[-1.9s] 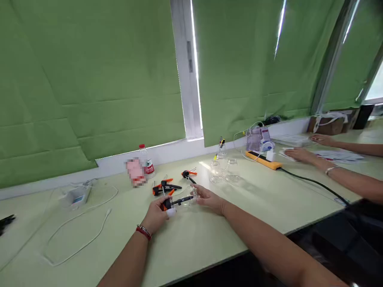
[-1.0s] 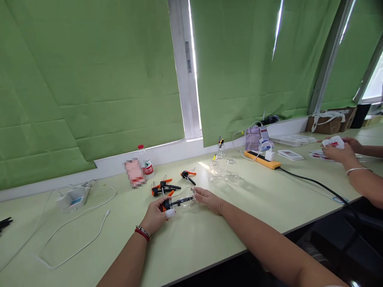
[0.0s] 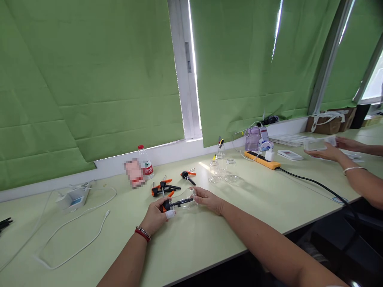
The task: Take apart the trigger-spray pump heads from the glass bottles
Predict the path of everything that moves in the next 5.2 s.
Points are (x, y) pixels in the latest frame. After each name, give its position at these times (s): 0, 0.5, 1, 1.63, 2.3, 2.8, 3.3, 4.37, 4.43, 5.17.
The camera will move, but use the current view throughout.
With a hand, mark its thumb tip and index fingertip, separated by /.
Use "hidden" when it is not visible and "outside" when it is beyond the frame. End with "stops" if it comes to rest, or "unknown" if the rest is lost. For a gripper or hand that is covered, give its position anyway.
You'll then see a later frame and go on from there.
black and orange spray pump head: (167, 205) (167, 204) (167, 205) (167, 205) (168, 206) (168, 206) (167, 205) (167, 204) (166, 203) (136, 199)
clear glass bottle: (186, 201) (186, 200) (186, 200) (186, 200) (187, 202) (187, 202) (186, 201) (186, 201) (185, 201) (148, 209)
left hand: (176, 211)/(174, 200) (176, 210)/(173, 199) (175, 210)/(172, 199) (176, 211)/(173, 199) (177, 212)/(173, 201) (176, 212)/(174, 201) (176, 211)/(173, 200) (175, 210)/(172, 196) (174, 207)/(171, 193) unknown
right hand: (194, 198)/(189, 188) (195, 200)/(190, 186) (195, 203)/(190, 185) (195, 202)/(190, 186) (194, 201)/(190, 188) (194, 196)/(189, 187) (194, 201)/(189, 187) (194, 199)/(189, 186) (193, 200)/(189, 186) (191, 216)/(184, 198)

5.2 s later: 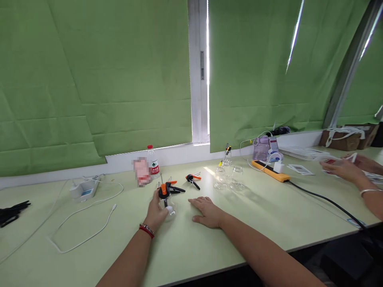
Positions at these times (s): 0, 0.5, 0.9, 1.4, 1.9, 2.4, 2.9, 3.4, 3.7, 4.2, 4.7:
black and orange spray pump head: (143, 196) (127, 192) stops
clear glass bottle: (152, 207) (129, 209) stops
black and orange spray pump head: (162, 191) (162, 191) (162, 191) (162, 191) (162, 199) (160, 200) (162, 201) (163, 201) (164, 201) (170, 202) (174, 203)
clear glass bottle: (237, 179) (237, 179) (238, 179) (238, 178) (245, 175) (249, 172) (224, 171) (206, 192) (205, 196) (200, 199) (198, 201)
right hand: (194, 219)/(188, 200) (224, 184)/(232, 171) (237, 187)/(251, 178) (233, 186)/(244, 180) (236, 181)/(249, 180) (239, 176)/(253, 176) (221, 183)/(226, 168) (212, 202)/(209, 185) (212, 201)/(209, 186) (206, 205)/(202, 190) (203, 207)/(200, 192)

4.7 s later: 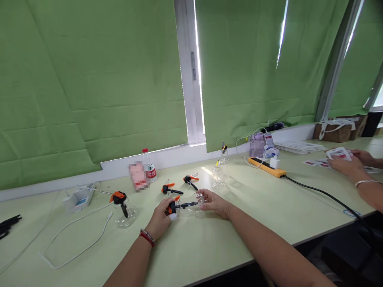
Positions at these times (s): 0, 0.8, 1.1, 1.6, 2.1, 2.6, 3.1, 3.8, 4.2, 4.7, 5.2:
clear glass bottle: (193, 204) (191, 205) (191, 205) (191, 206) (189, 208) stops
left hand: (175, 215)/(177, 200) (176, 206)/(174, 201) (172, 202)/(170, 203) (175, 208)/(176, 207) (173, 199)/(176, 209) (173, 199)/(174, 207) (172, 199)/(174, 207) (175, 202)/(174, 204) stops
right hand: (201, 209)/(197, 194) (200, 211)/(196, 194) (200, 213)/(196, 195) (201, 215)/(196, 196) (200, 218)/(193, 196) (199, 218)/(193, 197) (197, 204)/(192, 204) (199, 212)/(193, 196) (197, 200)/(193, 206) (198, 210)/(193, 199) (197, 207)/(193, 197)

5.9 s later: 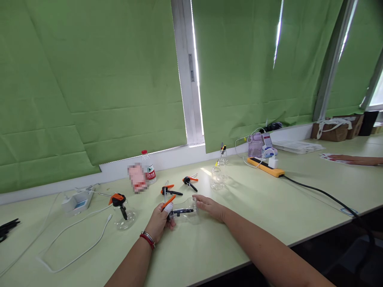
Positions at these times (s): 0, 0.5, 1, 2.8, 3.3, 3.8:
right hand: (197, 202)/(191, 199) (197, 199)/(193, 208) (196, 213)/(193, 201) (195, 205)/(192, 208) (195, 205)/(193, 207) unknown

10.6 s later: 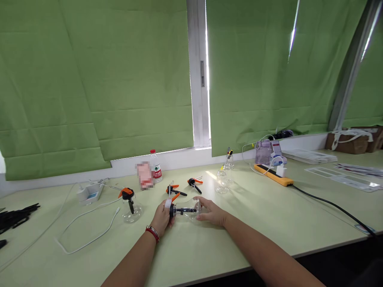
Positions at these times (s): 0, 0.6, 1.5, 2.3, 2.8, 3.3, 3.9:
black and orange spray pump head: (172, 210) (171, 209) (171, 209) (171, 209) (172, 210) (172, 208) (180, 197)
clear glass bottle: (190, 210) (189, 208) (189, 209) (189, 210) (190, 212) (190, 212) (183, 217)
left hand: (172, 197)/(175, 206) (170, 197)/(174, 206) (170, 197)/(173, 206) (170, 197)/(174, 207) (171, 197)/(176, 208) (174, 199)/(175, 206) (184, 213)/(183, 203)
right hand: (197, 219)/(193, 200) (198, 219)/(194, 195) (198, 217)/(194, 196) (197, 211)/(194, 203) (198, 221)/(195, 205) (197, 219)/(194, 206) (193, 233)/(189, 213)

